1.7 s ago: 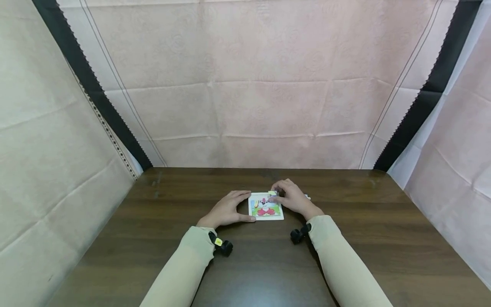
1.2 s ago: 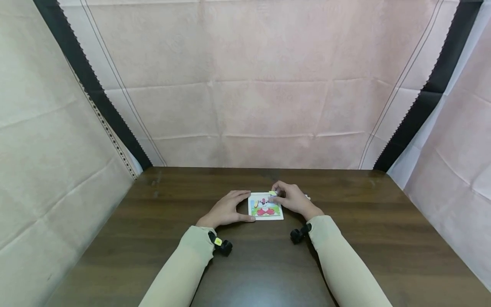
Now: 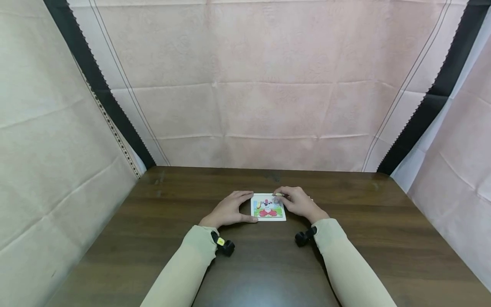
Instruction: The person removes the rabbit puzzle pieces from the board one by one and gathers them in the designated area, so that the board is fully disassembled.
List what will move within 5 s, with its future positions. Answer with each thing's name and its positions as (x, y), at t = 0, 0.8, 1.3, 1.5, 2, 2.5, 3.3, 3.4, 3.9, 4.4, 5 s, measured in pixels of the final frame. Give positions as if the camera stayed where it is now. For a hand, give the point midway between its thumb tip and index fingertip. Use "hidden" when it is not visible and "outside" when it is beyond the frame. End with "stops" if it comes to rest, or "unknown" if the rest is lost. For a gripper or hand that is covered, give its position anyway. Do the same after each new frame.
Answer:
blue and yellow corner puzzle piece: (278, 195) (297, 194) (311, 194) (315, 195) (322, 201) stops
right hand: (274, 198) (294, 192) (307, 191) (311, 190) (317, 196) stops

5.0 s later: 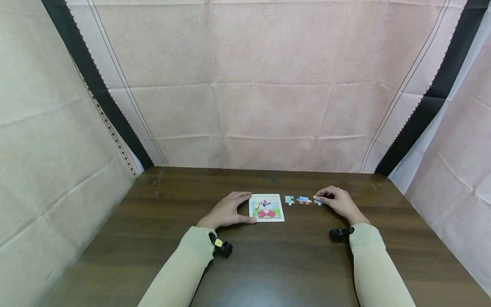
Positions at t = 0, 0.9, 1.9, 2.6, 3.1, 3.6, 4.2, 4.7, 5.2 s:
right hand: (314, 197) (272, 197) (254, 206) (254, 210) (254, 209) (254, 208) (255, 206) (257, 204) (263, 202)

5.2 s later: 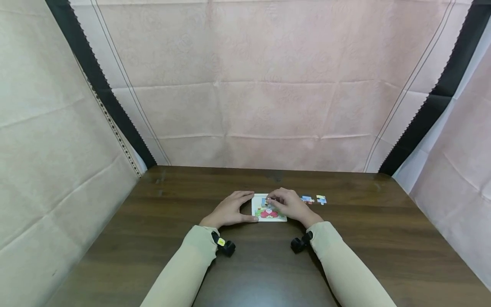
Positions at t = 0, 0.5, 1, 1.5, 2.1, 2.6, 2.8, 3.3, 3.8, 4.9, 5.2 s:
pale blue and green edge puzzle piece: (266, 202) (286, 201) (294, 208) stops
right hand: (266, 201) (284, 200) (293, 206) (292, 210) (293, 208) (286, 201) (278, 199) (267, 201) stops

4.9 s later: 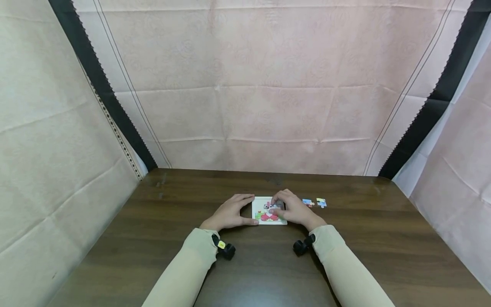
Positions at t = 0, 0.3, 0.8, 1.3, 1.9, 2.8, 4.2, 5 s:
rabbit face puzzle piece: (269, 207) (270, 206) (271, 205) (271, 205) (274, 205) (277, 203) (310, 215) (310, 214)
right hand: (269, 208) (267, 206) (267, 206) (268, 205) (270, 206) (275, 200) (307, 209) (306, 209)

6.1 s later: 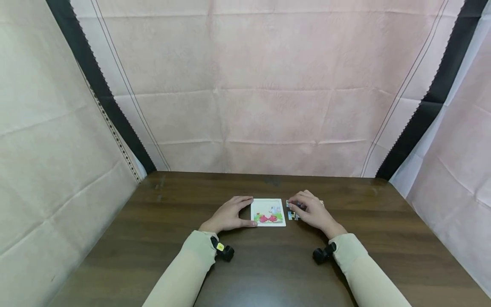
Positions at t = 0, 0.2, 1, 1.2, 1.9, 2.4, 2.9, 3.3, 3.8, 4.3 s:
light blue, white and green puzzle piece: (276, 211) (276, 211) (276, 211) (276, 211) (276, 209) (276, 209) (277, 207) (277, 207) (277, 206) (284, 203)
right hand: (287, 205) (279, 204) (274, 211) (275, 211) (275, 210) (274, 211) (275, 208) (275, 208) (276, 206) (283, 203)

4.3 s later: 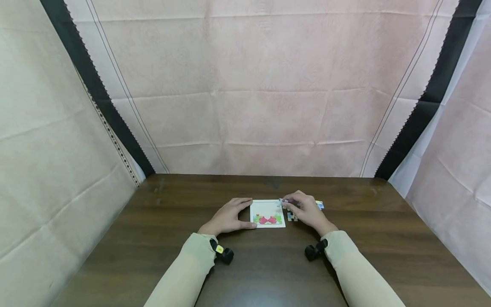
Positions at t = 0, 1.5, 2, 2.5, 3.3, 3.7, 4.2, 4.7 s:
light blue, white and green puzzle piece: (283, 204) (320, 216) stops
right hand: (282, 204) (319, 214) (319, 213) (319, 212) (274, 214) (253, 216) stops

